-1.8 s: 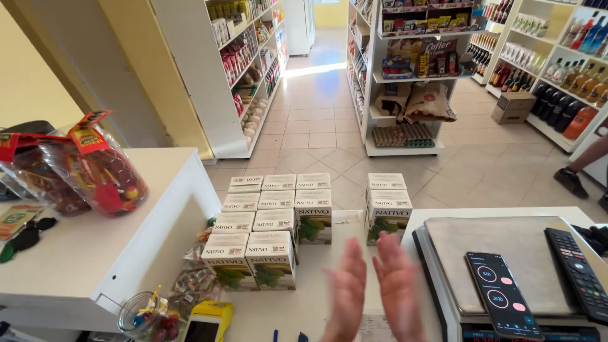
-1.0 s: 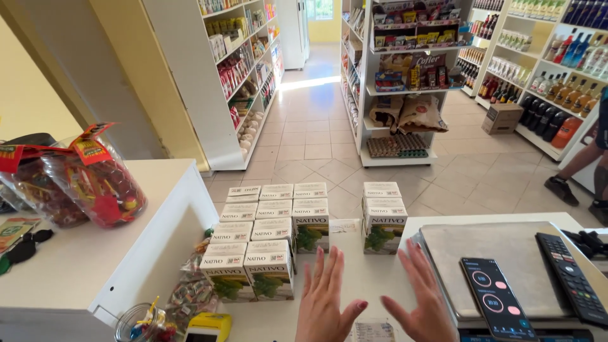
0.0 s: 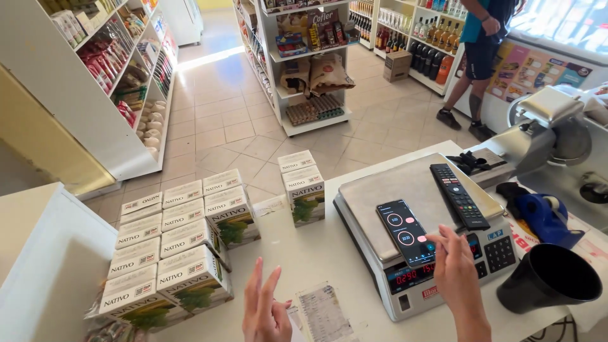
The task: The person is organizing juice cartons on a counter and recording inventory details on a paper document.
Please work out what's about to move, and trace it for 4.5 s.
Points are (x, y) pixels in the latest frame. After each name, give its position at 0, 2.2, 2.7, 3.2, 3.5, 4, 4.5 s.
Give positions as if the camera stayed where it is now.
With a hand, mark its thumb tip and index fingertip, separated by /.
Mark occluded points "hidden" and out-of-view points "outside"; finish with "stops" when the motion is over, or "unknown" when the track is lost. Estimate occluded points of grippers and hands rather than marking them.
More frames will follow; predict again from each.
Nativo carton: (231, 217) (238, 219) (263, 242) stops
blue utility knife: outside outside outside outside outside (332, 322) (360, 319)
left hand: (271, 299)/(279, 269) (235, 222)/(236, 199) (274, 246)/(264, 214) outside outside outside outside

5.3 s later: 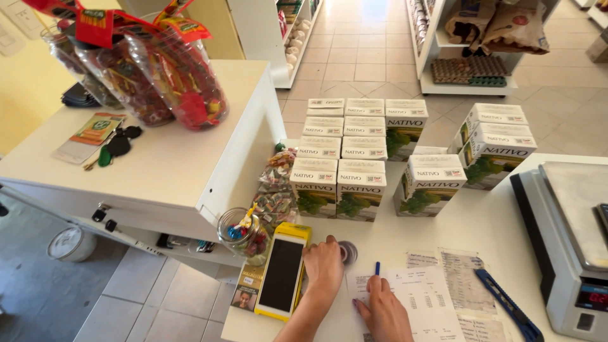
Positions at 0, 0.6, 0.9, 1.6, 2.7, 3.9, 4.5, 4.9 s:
blue ballpoint pen: (376, 276) (392, 272) (410, 308) (432, 317) (447, 312) (448, 319) (467, 323) (419, 281)
left hand: (331, 250)/(332, 251) (347, 266)/(347, 261) (375, 275)/(373, 282) (406, 284)/(401, 286) (408, 287)/(401, 284) (407, 287)/(401, 284) (408, 283)/(403, 283) (409, 274)/(405, 275)
right hand: (356, 302)/(369, 293) (397, 289)/(398, 289) (384, 286)/(368, 283) (413, 295)/(408, 289) (416, 297)/(420, 301) (416, 297)/(421, 305) (434, 298)/(434, 307) (423, 302)/(430, 295)

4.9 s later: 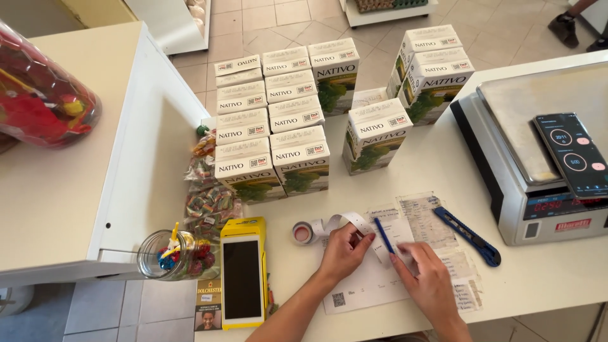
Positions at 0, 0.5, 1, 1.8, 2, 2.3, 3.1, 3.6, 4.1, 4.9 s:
Nativo carton: (376, 136) (376, 136) (376, 136) (379, 132) (377, 130) (377, 130) (396, 138) (438, 119) (444, 114) (444, 113)
roll of white price labels: (304, 232) (303, 235) (304, 239) (324, 252) stops
left hand: (374, 235)/(370, 237) (376, 243)/(372, 233) (376, 240)/(369, 231) (350, 152)/(368, 118) (348, 153)/(368, 123) (351, 152)/(367, 125) (402, 148)/(394, 105) (443, 127)/(439, 85) (447, 126)/(454, 89) (452, 122)/(465, 85)
right hand: (393, 259)/(398, 249) (383, 257)/(379, 252) (384, 253)/(385, 257) (378, 148)/(385, 146) (377, 142)/(385, 142) (381, 137)/(398, 139) (398, 221)/(396, 225) stops

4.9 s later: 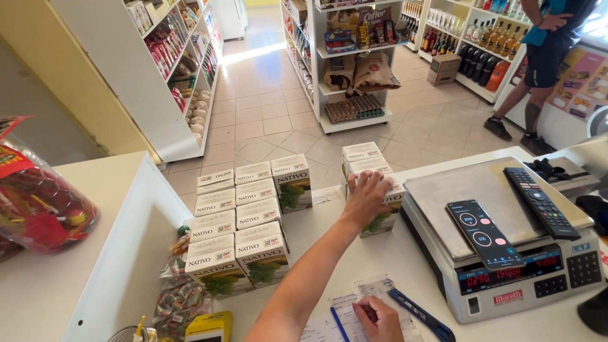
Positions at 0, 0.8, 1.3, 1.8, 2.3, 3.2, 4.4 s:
Nativo carton: (292, 182) (300, 186) (335, 226) stops
blue ballpoint pen: (339, 325) (339, 325) (339, 325) (340, 326) (349, 341) outside outside
left hand: (389, 210)/(389, 182) (301, 194)/(299, 169) (339, 231)/(332, 207) (269, 326)/(282, 320) (319, 336)/outside (345, 338)/(336, 326) (340, 337)/(334, 329)
right hand: (353, 304)/(356, 310) (354, 307)/(357, 314) (346, 321)/(350, 323) (339, 338)/(353, 335) outside/(327, 335) (385, 337)/(363, 335) outside

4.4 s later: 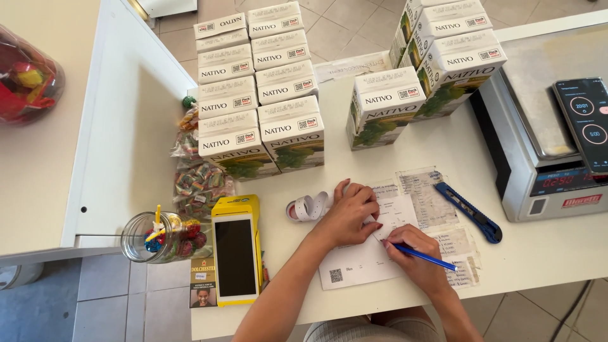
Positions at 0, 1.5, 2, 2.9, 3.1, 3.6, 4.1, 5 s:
blue ballpoint pen: (422, 256) (420, 256) (421, 256) (429, 253) (427, 228) (398, 222) stops
left hand: (380, 227)/(373, 219) (381, 226)/(373, 220) (381, 227)/(373, 219) (381, 227)/(374, 220) (380, 225)/(375, 219) (382, 225)/(377, 220) (383, 230)/(382, 220) (390, 230)/(385, 224)
right hand: (386, 243)/(390, 245) (386, 242)/(390, 246) (388, 242)/(391, 246) (391, 239)/(393, 241) (403, 233)/(406, 240) (390, 239)/(391, 224) (384, 243)/(382, 238) (394, 239)/(391, 244)

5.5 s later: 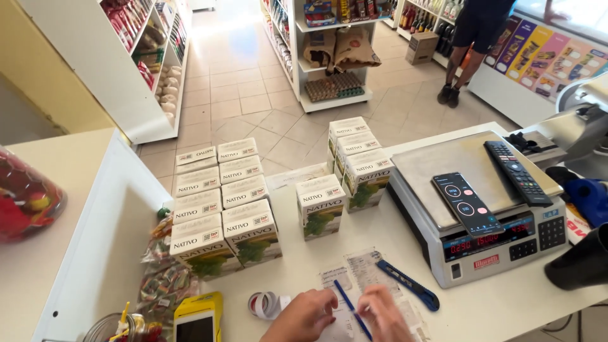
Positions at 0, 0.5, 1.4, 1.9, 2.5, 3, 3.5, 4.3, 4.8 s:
Nativo carton: (321, 206) (327, 204) (329, 203) (332, 204) (390, 202) (393, 196) (386, 196) stops
Nativo carton: (252, 233) (252, 233) (252, 233) (252, 233) (252, 233) (252, 233) (252, 233) (291, 242) (335, 206)
blue ballpoint pen: (352, 309) (352, 309) (352, 309) (352, 309) (352, 309) (352, 309) (352, 309) (349, 297) (374, 302)
roll of white price labels: (260, 304) (273, 302) stops
left hand: (334, 321)/(335, 312) (321, 229)/(322, 192) (320, 215)/(325, 185) (338, 208)/(326, 187) (398, 209)/(387, 187) (398, 201)/(391, 181) (356, 216)/(350, 199) (277, 248)/(295, 223) (348, 210)/(321, 174)
right hand: (357, 317)/(358, 315) (347, 222)/(348, 224) (334, 207)/(342, 208) (370, 242)/(370, 244) (388, 248)/(397, 239) (367, 228)/(399, 204) (363, 234)/(405, 212) (351, 311)/(362, 316) (380, 319)/(382, 313)

